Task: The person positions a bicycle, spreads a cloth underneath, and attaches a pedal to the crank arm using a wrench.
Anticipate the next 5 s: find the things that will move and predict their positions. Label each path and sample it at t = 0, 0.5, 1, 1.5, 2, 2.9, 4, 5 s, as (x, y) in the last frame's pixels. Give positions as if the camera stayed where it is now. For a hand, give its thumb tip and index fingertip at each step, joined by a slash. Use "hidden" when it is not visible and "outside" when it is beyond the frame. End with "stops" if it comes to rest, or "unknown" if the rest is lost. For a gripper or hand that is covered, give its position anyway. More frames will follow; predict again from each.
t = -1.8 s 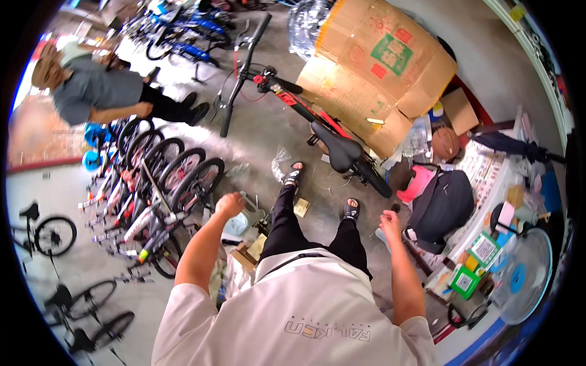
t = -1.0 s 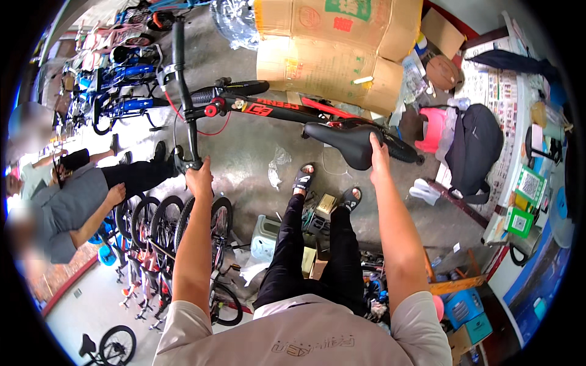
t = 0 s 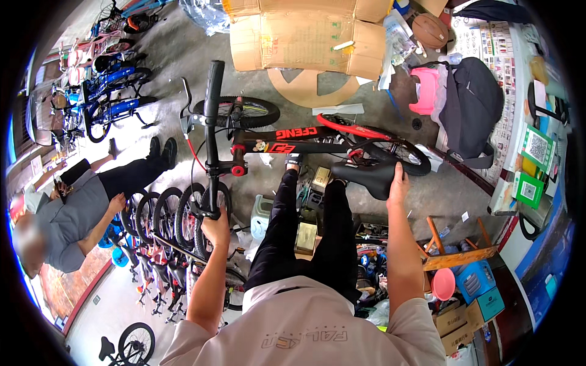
black and red bicycle: (307, 146) (302, 148) (302, 147) (299, 141) (316, 135) (317, 147) (308, 148) (312, 136)
left hand: (222, 206)/(219, 216) (235, 230)/(211, 229) (238, 223)/(205, 223) (220, 219)/(187, 211) (224, 213)/(196, 203) (224, 223)/(203, 221) (226, 220)/(205, 221) (265, 267)/(247, 254)
right hand: (399, 163)/(396, 165) (396, 162)/(392, 165) (395, 158)/(393, 163) (401, 154)/(397, 156) (417, 147)/(411, 151) (404, 164)/(402, 167) (408, 160)/(401, 162) (408, 160)/(404, 163)

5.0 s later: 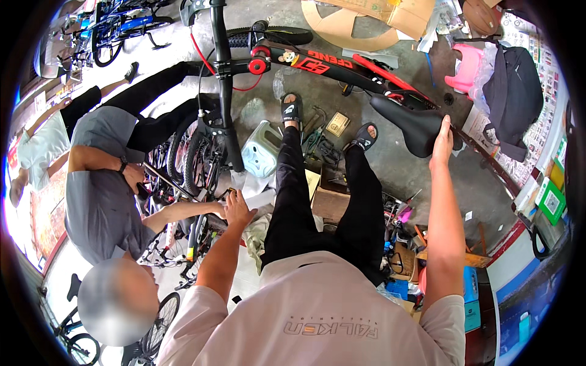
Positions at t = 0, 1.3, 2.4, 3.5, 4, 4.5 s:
left hand: (255, 211)/(237, 190) (270, 186)/(265, 181) (253, 141)/(213, 123) (244, 156)/(210, 148) (222, 292)/(223, 293) (242, 257)/(244, 261)
right hand: (449, 117)/(440, 122) (439, 131)/(435, 132) (439, 131)/(439, 133) (439, 131)/(437, 133) (439, 127)/(441, 134) (436, 126)/(442, 131)

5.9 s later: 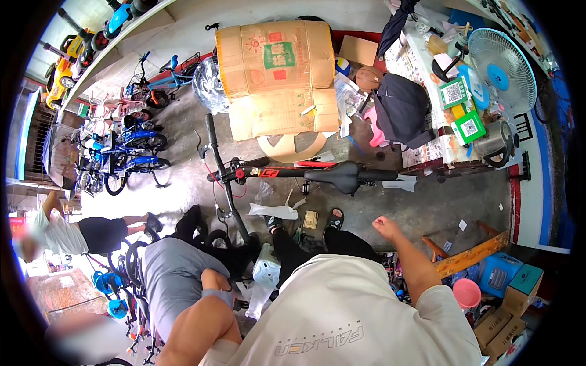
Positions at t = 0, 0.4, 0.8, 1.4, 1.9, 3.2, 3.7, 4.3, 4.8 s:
right hand: (373, 224)/(377, 223) (372, 223)/(376, 222) (369, 221)/(374, 220) (347, 200)/(350, 195) (341, 196)/(343, 183) (334, 205)/(340, 196) (334, 205)/(340, 196) (337, 203)/(341, 193) (341, 200)/(344, 190)

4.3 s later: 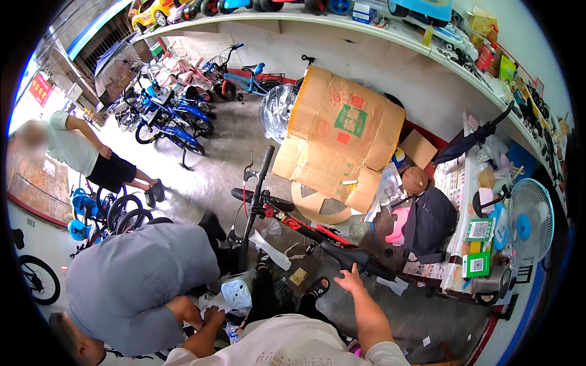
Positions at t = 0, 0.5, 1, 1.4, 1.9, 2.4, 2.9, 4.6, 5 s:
multicolored plaid cloth: hidden hidden hidden hidden hidden hidden hidden (208, 294) (262, 279)
left hand: (224, 311)/(219, 310) (240, 302)/(236, 300) (242, 297)/(238, 294) (211, 337)/(202, 337) (200, 356)/(195, 358) (195, 350)/(188, 350) (207, 290)/(192, 285) (200, 279)/(197, 278) (293, 307)/(291, 303)
right hand: (334, 279)/(342, 272) (339, 278)/(345, 270) (340, 288)/(346, 281) (342, 286)/(347, 279) (341, 284)/(346, 277) (343, 283)/(348, 276) (344, 286)/(349, 279) (348, 296)/(352, 291) (305, 290)/(313, 284)

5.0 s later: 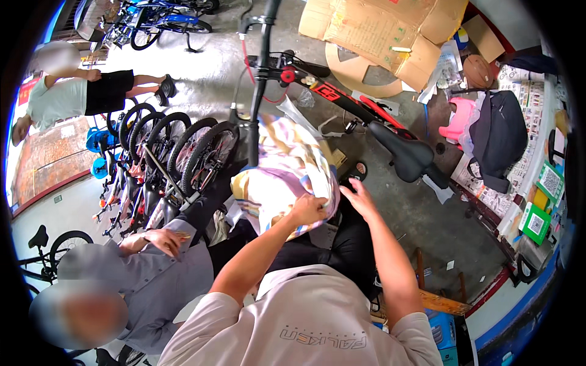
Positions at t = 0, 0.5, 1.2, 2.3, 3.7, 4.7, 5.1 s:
multicolored plaid cloth: (286, 174) (320, 177) (321, 170) (321, 155) (302, 131) (315, 136) (308, 150)
left hand: (325, 215)/(323, 209) (298, 205)/(297, 199) (285, 186)/(289, 174) (288, 180)/(291, 172) (274, 104)/(269, 94) (253, 91)/(251, 91) (291, 139)/(283, 127)
right hand: (343, 189)/(353, 180) (386, 189)/(386, 186) (374, 207)/(376, 207) (376, 197)/(383, 197) (361, 184)/(363, 182) (358, 194)/(360, 192) (365, 188)/(366, 185)

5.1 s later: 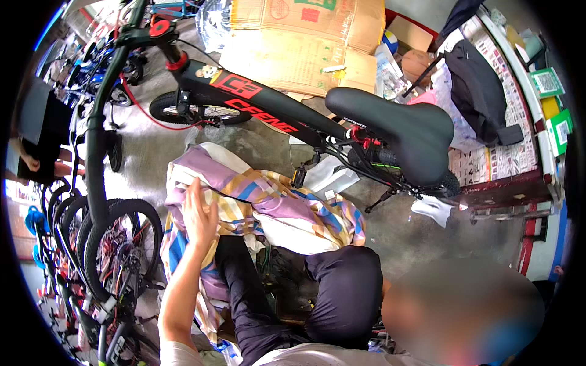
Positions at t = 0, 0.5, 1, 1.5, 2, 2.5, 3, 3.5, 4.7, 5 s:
black and red bicycle: (284, 110) (279, 114) (287, 157) (288, 143) stops
black bicycle pedal: hidden (280, 277) (280, 277) (280, 277) (280, 277) (280, 277) (283, 274) (285, 278) (320, 175) (330, 178)
left hand: (210, 202)/(192, 182) (114, 167)/(91, 143) (79, 229)/(66, 201) (269, 257)/(270, 258) (287, 262)/(281, 269) (274, 257)/(270, 257) (284, 261)/(282, 260) (270, 227)/(267, 220) (264, 239)/(259, 235) (255, 233)/(250, 233)
right hand: (346, 254)/(346, 250) (387, 141)/(376, 129) (416, 166)/(400, 152) (338, 226)/(336, 217) (323, 237)/(328, 231) (324, 251)/(330, 244) (330, 246)/(336, 238) (300, 213)/(290, 196) (327, 170)/(323, 152) (324, 166)/(322, 148)

